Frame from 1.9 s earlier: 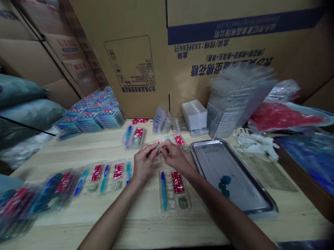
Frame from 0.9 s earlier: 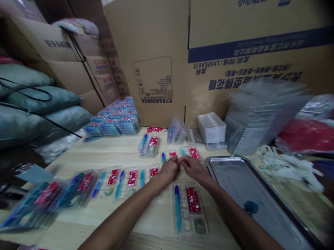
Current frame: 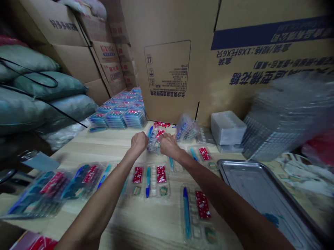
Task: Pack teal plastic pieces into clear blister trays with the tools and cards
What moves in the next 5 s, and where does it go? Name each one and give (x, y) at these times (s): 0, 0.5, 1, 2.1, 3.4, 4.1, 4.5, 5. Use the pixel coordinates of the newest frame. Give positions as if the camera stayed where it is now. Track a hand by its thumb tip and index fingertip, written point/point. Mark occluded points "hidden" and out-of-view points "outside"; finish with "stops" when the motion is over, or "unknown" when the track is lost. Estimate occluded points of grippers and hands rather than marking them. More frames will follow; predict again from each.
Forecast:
clear blister tray with blue tool and red card: (157, 138) (153, 195) (143, 242) (158, 212) (164, 221) stops
small pale green piece: hidden (158, 213) outside (168, 231) (175, 218) stops
left hand: (146, 138)/(145, 140) (134, 203)/(136, 204) outside (165, 246)/(166, 239) (176, 224)/(171, 214) (175, 226)/(171, 212) (178, 228)/(173, 206) (178, 225)/(174, 209)
right hand: (163, 146)/(160, 141) (166, 203)/(162, 203) outside (182, 233)/(182, 235) (180, 219)/(181, 221) (178, 222)/(180, 218) (177, 213)/(175, 208) (182, 226)/(173, 216)

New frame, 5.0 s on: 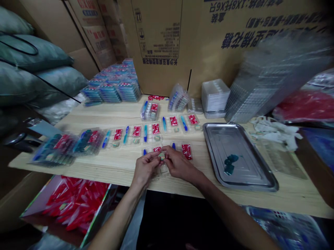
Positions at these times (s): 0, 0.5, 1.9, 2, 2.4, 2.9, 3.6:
small pale green piece: (162, 156) (161, 157) (164, 170) (164, 170) (161, 170) (156, 170) (156, 170)
left hand: (163, 158)/(161, 152) (163, 157)/(160, 151) (161, 169)/(167, 172) (159, 170)/(166, 173) (160, 172)/(163, 175) (148, 162)/(156, 160) (154, 139)/(156, 139)
right hand: (167, 160)/(160, 154) (169, 163)/(161, 158) (185, 160)/(176, 158) (187, 159)/(178, 158) (186, 162)/(178, 161) (190, 154)/(183, 153) (181, 150)/(173, 150)

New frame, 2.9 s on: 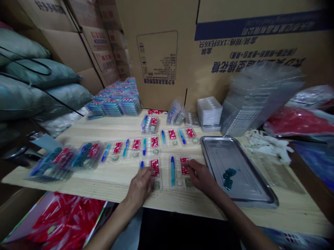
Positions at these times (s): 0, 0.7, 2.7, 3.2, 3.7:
clear blister tray with blue tool and red card: (151, 174) (150, 175) (151, 173) (125, 182) (117, 173)
clear blister tray with blue tool and red card: (182, 172) (182, 172) (182, 172) (160, 177) (150, 172)
small pale green piece: (156, 185) (156, 185) (156, 184) (128, 194) hidden
left hand: (148, 176)/(156, 174) (154, 152)/(156, 152) (152, 156)/(150, 149) (121, 193)/(125, 178) (143, 182)/(145, 167)
right hand: (189, 168)/(182, 167) (180, 164)/(173, 164) (200, 132)/(196, 126) (152, 191)/(150, 173) (179, 143)/(179, 134)

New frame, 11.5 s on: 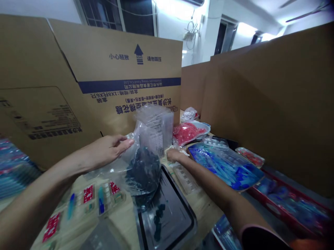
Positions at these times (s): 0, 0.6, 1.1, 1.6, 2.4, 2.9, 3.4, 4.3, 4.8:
clear plastic bag of teal pieces: (142, 170) (140, 167) (138, 179) (140, 184) (145, 193) (143, 178) (142, 174) (148, 174) (148, 172)
white-handled scissors: (173, 149) (172, 149) (172, 148) (155, 188) (149, 161) (197, 154) hidden hidden hidden
left hand: (134, 143)/(131, 145) (133, 146)/(132, 147) (121, 166)/(109, 171) (130, 164)/(116, 168) (128, 159)/(128, 165) (116, 153)/(115, 158) (129, 151)/(124, 148) (120, 135)/(117, 139) unknown
right hand: (163, 154)/(164, 150) (165, 147)/(168, 145) (169, 149)/(169, 146) (152, 187)/(159, 187) (150, 150)/(146, 162) (186, 155)/(191, 161) unknown

